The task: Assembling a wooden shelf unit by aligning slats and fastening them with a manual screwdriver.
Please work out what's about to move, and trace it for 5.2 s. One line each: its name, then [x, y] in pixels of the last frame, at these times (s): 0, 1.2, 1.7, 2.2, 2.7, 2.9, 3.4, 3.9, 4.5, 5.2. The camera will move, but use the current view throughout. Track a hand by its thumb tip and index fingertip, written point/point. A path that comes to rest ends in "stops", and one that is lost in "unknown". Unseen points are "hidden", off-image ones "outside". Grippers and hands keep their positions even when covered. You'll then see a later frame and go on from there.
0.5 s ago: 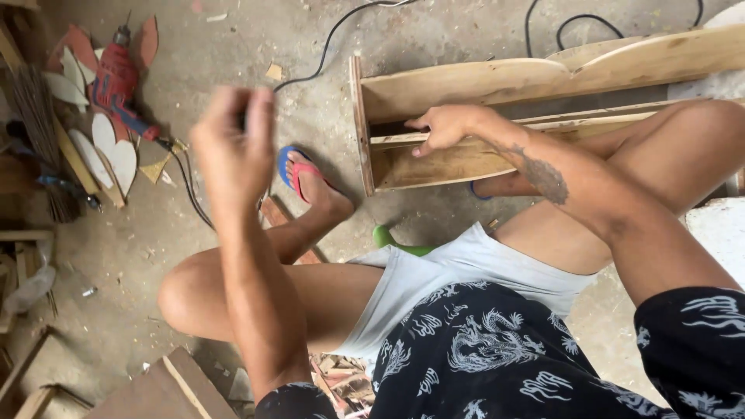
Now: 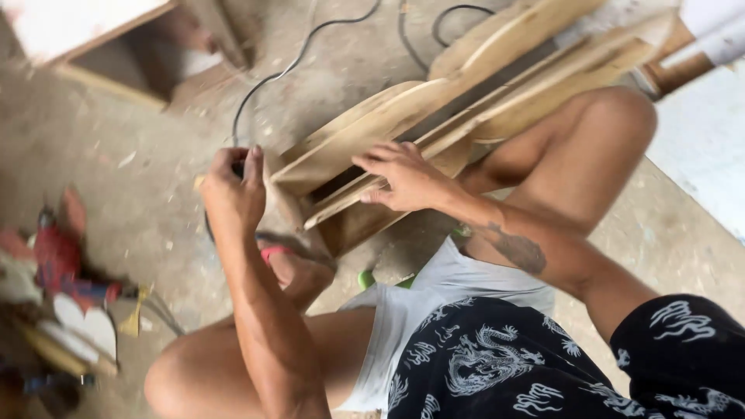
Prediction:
wooden shelf unit with round ends: [466, 126] [473, 105] [475, 112] [485, 111] [479, 100] [480, 74] outside [191, 17] [318, 91] [381, 106]
manual screwdriver with black handle: [239, 169] [303, 199] [297, 209] [362, 105] [387, 102] [374, 82] [310, 107] [195, 152] [327, 200] [413, 231]
left hand: [256, 152]/[250, 157] [354, 143]/[350, 136] [355, 160]/[349, 153] [438, 88]/[431, 80] [463, 87]/[444, 84] [463, 56]/[438, 59] outside [89, 45]/[120, 63] [339, 148]/[350, 154] [395, 154]/[401, 162]
right hand: [362, 200]/[353, 160] [459, 139]/[457, 146] [494, 120]/[478, 121] [502, 100]/[489, 120] [496, 116]/[481, 125] [490, 75]/[475, 114] outside outside [280, 95]/[316, 73] [349, 116]/[380, 92]

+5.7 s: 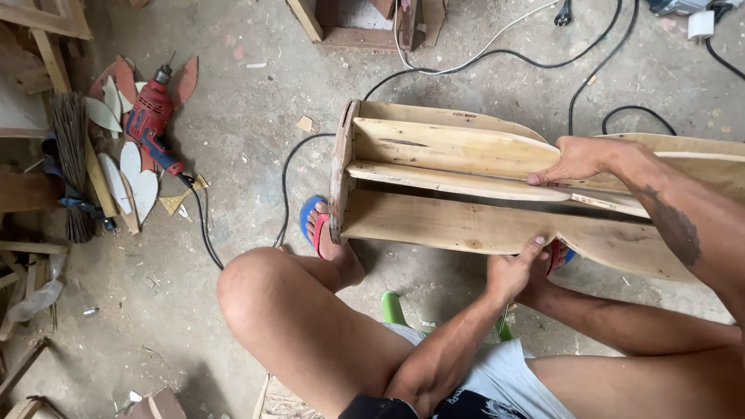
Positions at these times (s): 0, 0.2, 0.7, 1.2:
manual screwdriver with black handle: [505, 314] [500, 322] [404, 291] [302, 259]
left hand: [538, 242]/[537, 244] [536, 245]/[533, 247] [547, 289]/[539, 277] [377, 196]/[344, 172]
right hand: [531, 185]/[570, 184] [529, 188]/[567, 186] [530, 184]/[553, 173] [540, 165]/[556, 158]

